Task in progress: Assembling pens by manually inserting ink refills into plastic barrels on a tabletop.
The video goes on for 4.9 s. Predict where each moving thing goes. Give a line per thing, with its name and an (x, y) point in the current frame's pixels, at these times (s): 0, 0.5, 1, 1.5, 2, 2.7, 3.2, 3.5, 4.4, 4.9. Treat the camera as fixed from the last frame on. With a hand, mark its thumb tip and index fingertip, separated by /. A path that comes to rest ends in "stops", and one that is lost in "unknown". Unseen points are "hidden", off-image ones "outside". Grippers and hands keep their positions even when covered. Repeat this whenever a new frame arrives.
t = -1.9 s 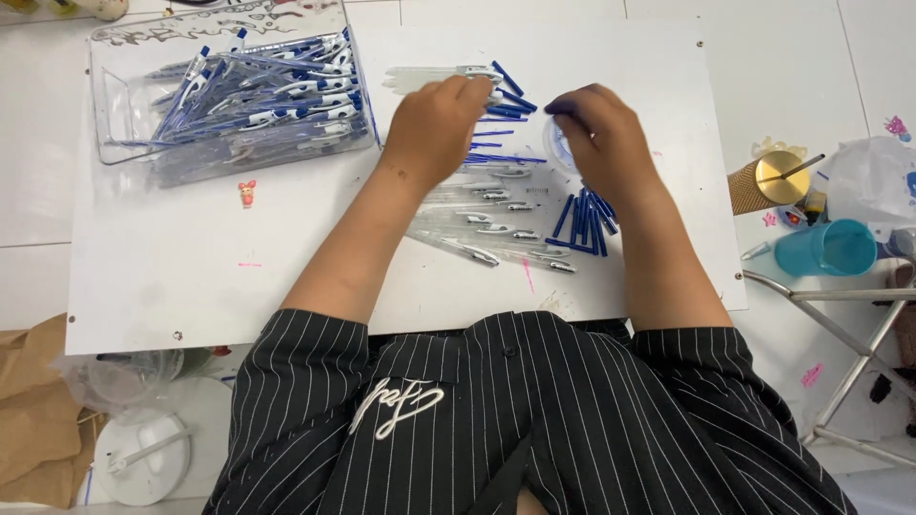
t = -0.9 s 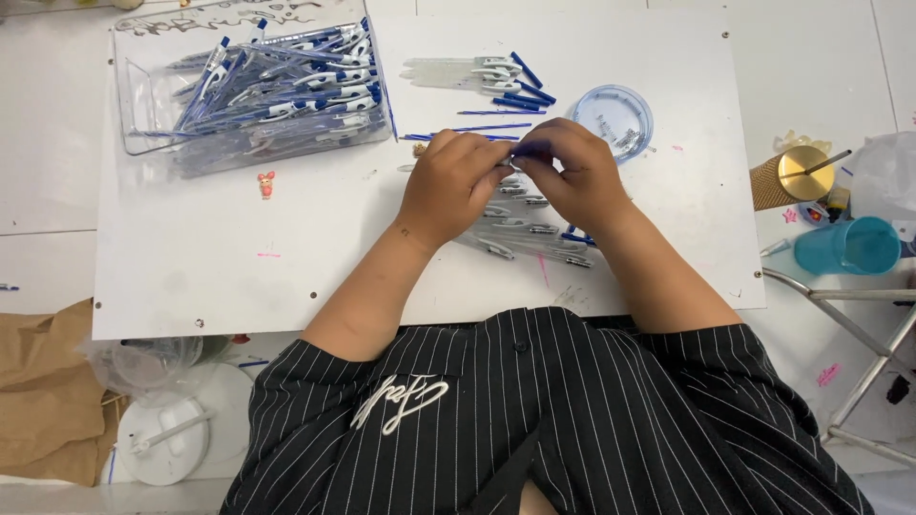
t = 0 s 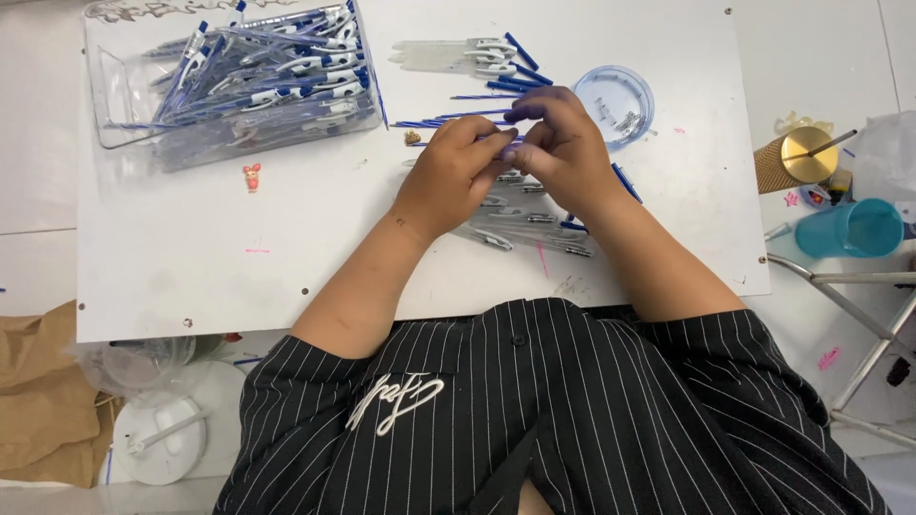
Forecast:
clear pen barrel with white clip: (490, 149) (462, 122) (458, 121) (463, 122) (468, 127) (463, 126) (471, 131) (475, 136) (447, 109) (461, 117)
thin blue ink refill: hidden (501, 137) (528, 91) (538, 97) (532, 104) hidden hidden hidden hidden hidden
blue plastic pen plunger: (580, 198) (580, 198) (580, 198) (580, 198) (580, 198) (577, 199) (557, 118) (521, 117) (712, 118) (636, 92)
left hand: (505, 159)/(514, 136) (478, 126)/(479, 108) (470, 123)/(477, 101) (470, 126)/(482, 105) (478, 133)/(489, 111) (473, 130)/(479, 114) (483, 133)/(492, 116) (490, 136)/(499, 114) (454, 112)/(457, 91) (469, 124)/(476, 91)
right hand: (514, 143)/(514, 120) (551, 134)/(551, 126) (595, 88)/(575, 88) (600, 82)/(581, 81) (584, 89)/(569, 87) (586, 207)/(569, 206) (561, 123)/(543, 92) (536, 113)/(536, 95) (702, 122)/(719, 124) (625, 93)/(613, 86)

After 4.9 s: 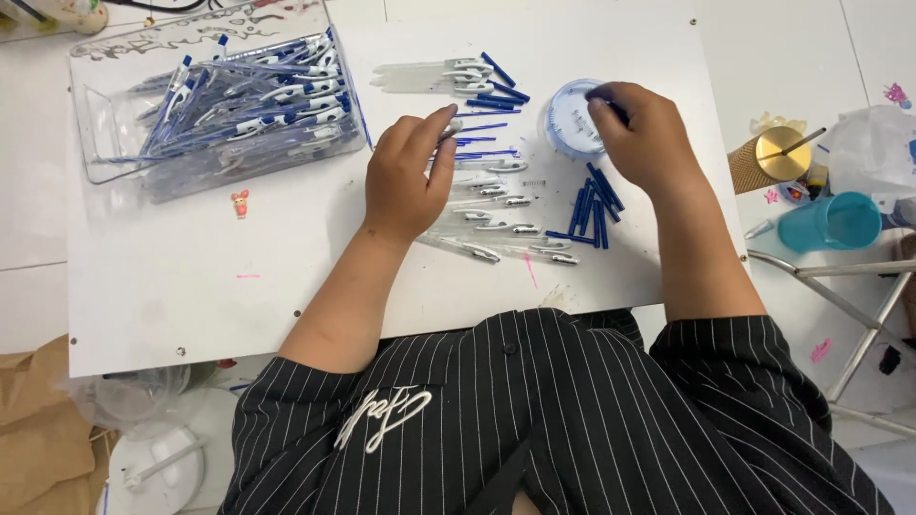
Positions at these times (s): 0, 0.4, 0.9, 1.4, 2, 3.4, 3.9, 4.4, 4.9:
clear pen barrel with white clip: (441, 134) (455, 141) (459, 148) (458, 152) (461, 149) hidden (279, 70) stops
clear pen barrel with white clip: (457, 246) (457, 246) (457, 246) (457, 246) (457, 246) (457, 246) (454, 234) (447, 225) (465, 159)
blue plastic pen plunger: (608, 103) (501, 120) (504, 123) (487, 144) (493, 137) hidden hidden hidden hidden
small metal spring: hidden hidden hidden hidden hidden hidden hidden (596, 120) (519, 127)
left hand: (449, 140)/(453, 109) (460, 148)/(467, 115) (468, 154)/(474, 129) (468, 158)/(476, 136) (456, 152)/(468, 133) (410, 134)/(413, 111) (455, 241)/(465, 223) (463, 228)/(462, 226) (463, 166)/(472, 151)
right hand: (598, 104)/(586, 98) (526, 109)/(524, 97) (530, 108)/(521, 102) (492, 135)/(485, 145) (510, 132)/(503, 125) (595, 72)/(586, 62) (590, 104)/(596, 97) (594, 123)/(591, 118) (536, 128)/(530, 124)

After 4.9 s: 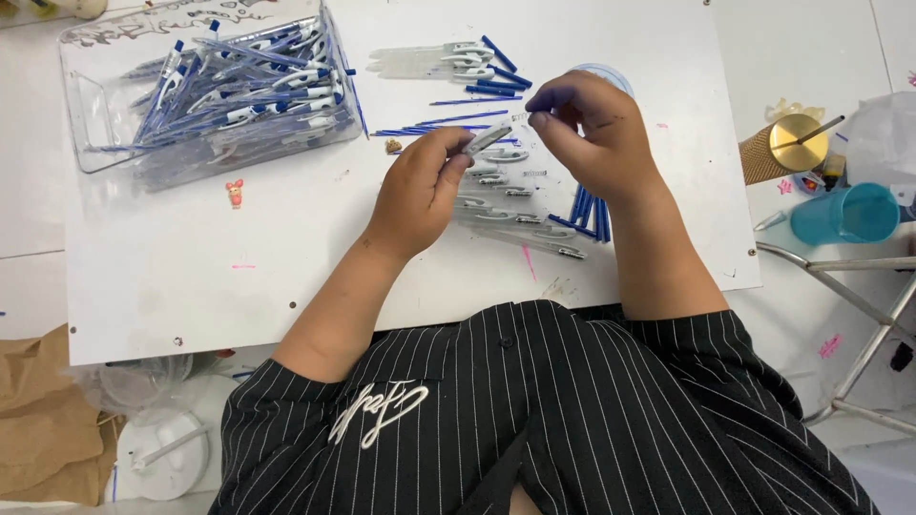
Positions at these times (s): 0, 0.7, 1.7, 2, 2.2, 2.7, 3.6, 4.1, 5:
clear pen barrel with white clip: (461, 150) (415, 128) (432, 137) (437, 140) (442, 151) (431, 137) (431, 136) (433, 143) (434, 146)
thin blue ink refill: (462, 117) (467, 116) (526, 91) (528, 90) (512, 114) hidden hidden hidden hidden
blue plastic pen plunger: hidden hidden (511, 79) (511, 79) (511, 79) (514, 78) (504, 100) (502, 114) (503, 116)
left hand: (462, 157)/(472, 141) (418, 133)/(425, 114) (426, 144)/(442, 122) (429, 150)/(446, 127) (438, 157)/(455, 139) (426, 148)/(440, 124) (424, 147)/(438, 122) (439, 147)/(447, 135) (442, 149)/(448, 133)
right hand: (538, 117)/(532, 113) (502, 133)/(499, 106) (602, 64)/(578, 64) (598, 67)/(573, 65) (555, 95)/(534, 82) (533, 92)/(525, 78) (538, 96)/(526, 93) (518, 109)/(511, 105) (524, 111)/(514, 107)

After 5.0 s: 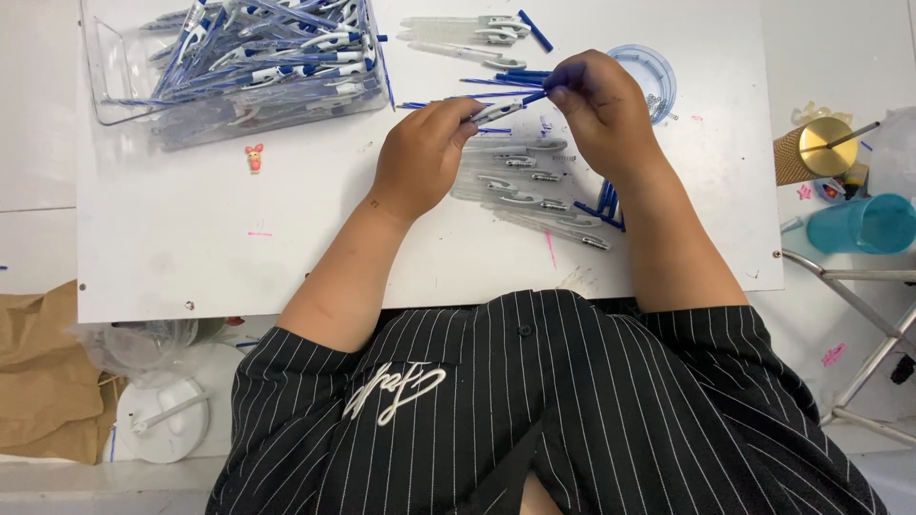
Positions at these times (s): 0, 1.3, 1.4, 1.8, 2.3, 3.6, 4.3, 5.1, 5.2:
clear pen barrel with white clip: (469, 120) (477, 127) (481, 127) (486, 126) (488, 122) (326, 12) hidden hidden hidden
clear pen barrel with white clip: (467, 54) (467, 54) (467, 54) (467, 54) (467, 54) (467, 54) (474, 56) (479, 97) (480, 103)
small metal spring: hidden hidden hidden hidden hidden hidden (619, 92) (555, 81) (539, 91)
left hand: (471, 126)/(478, 110) (478, 132)/(486, 117) (482, 135)/(487, 119) (487, 136)/(491, 117) (486, 136)/(492, 112) outside (440, 67)/(467, 75) (465, 112)/(491, 82) (468, 114)/(495, 86)
right hand: (559, 92)/(549, 87) (540, 104)/(538, 107) (541, 104)/(540, 115) (543, 92)/(549, 127) (553, 89)/(546, 110) (658, 29)/(663, 73) (622, 89)/(627, 87) (569, 81)/(562, 77) (557, 93)/(547, 89)

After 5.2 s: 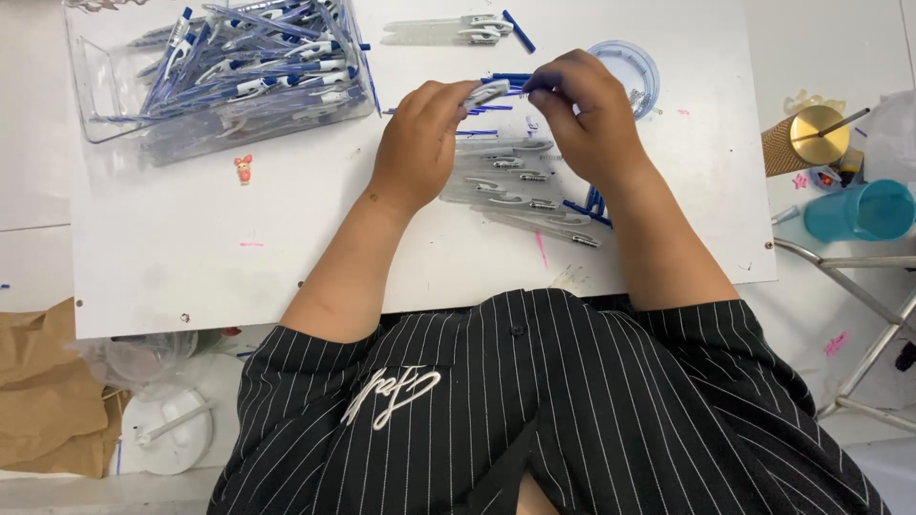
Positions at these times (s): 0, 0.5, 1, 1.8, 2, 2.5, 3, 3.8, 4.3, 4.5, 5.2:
clear pen barrel with white clip: (462, 104) (478, 116) (451, 97) (449, 91) (456, 98) (459, 102) (463, 113) (458, 102) (465, 115) (468, 120) (474, 121)
thin blue ink refill: hidden hidden (474, 109) (551, 49) (549, 57) hidden hidden hidden hidden hidden hidden
blue plastic pen plunger: (514, 76) (514, 76) (514, 76) (514, 76) (514, 76) (514, 76) (517, 80) (524, 74) (531, 86) (529, 93) (536, 101)
left hand: (452, 116)/(478, 87) (465, 126)/(489, 104) (444, 110)/(462, 80) (435, 108)/(458, 71) (437, 117)/(466, 82) (452, 116)/(470, 88) (451, 124)/(473, 97) (450, 117)/(469, 87) (459, 124)/(482, 97) (466, 126)/(485, 100) (469, 120)/(482, 108)
right hand: (539, 92)/(529, 88) (522, 108)/(527, 89) (505, 117)/(503, 108) (623, 39)/(607, 28) (615, 45)/(596, 36) (538, 77)/(532, 40) (537, 81)/(533, 76) (559, 67)/(545, 63) (551, 86)/(536, 83) (550, 87)/(543, 76) (551, 68)/(548, 111)

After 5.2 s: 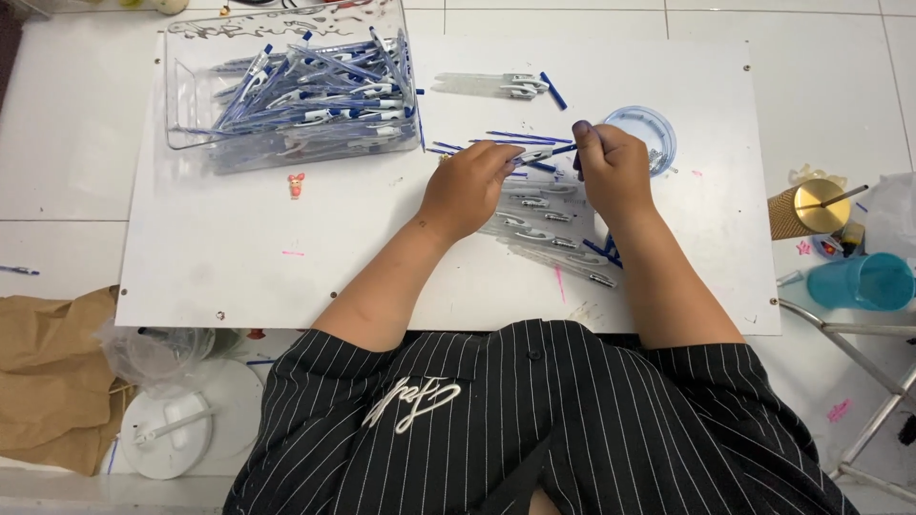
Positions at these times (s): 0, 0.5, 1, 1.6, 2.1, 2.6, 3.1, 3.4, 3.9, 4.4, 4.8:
clear pen barrel with white clip: (510, 162) (513, 162) (513, 161) (338, 68) (366, 50) (381, 66) stops
clear pen barrel with white clip: (487, 90) (487, 90) (487, 90) (487, 90) (487, 90) (487, 90) (500, 106) (500, 114) (502, 120) (522, 127) (524, 150)
small metal spring: hidden hidden hidden hidden hidden hidden hidden hidden (610, 120) (568, 132) (549, 152)
left hand: (506, 160)/(517, 151) (514, 162)/(525, 150) (515, 166)/(524, 152) (334, 76)/(335, 47) (364, 42)/(354, 27) (487, 97)/(521, 63) (496, 110)/(502, 113) (474, 116)/(492, 125) (513, 122)/(513, 128) (538, 131)/(533, 129) (529, 159)/(528, 152)
right hand: (581, 123)/(575, 159) (562, 140)/(558, 160) (566, 142)/(564, 157) (616, 109)/(624, 93) (623, 108)/(619, 101) (666, 106)/(665, 101) (621, 151)/(631, 148) (628, 128)/(634, 130) (614, 124)/(615, 120) (580, 137)/(578, 134) (559, 154)/(559, 152)

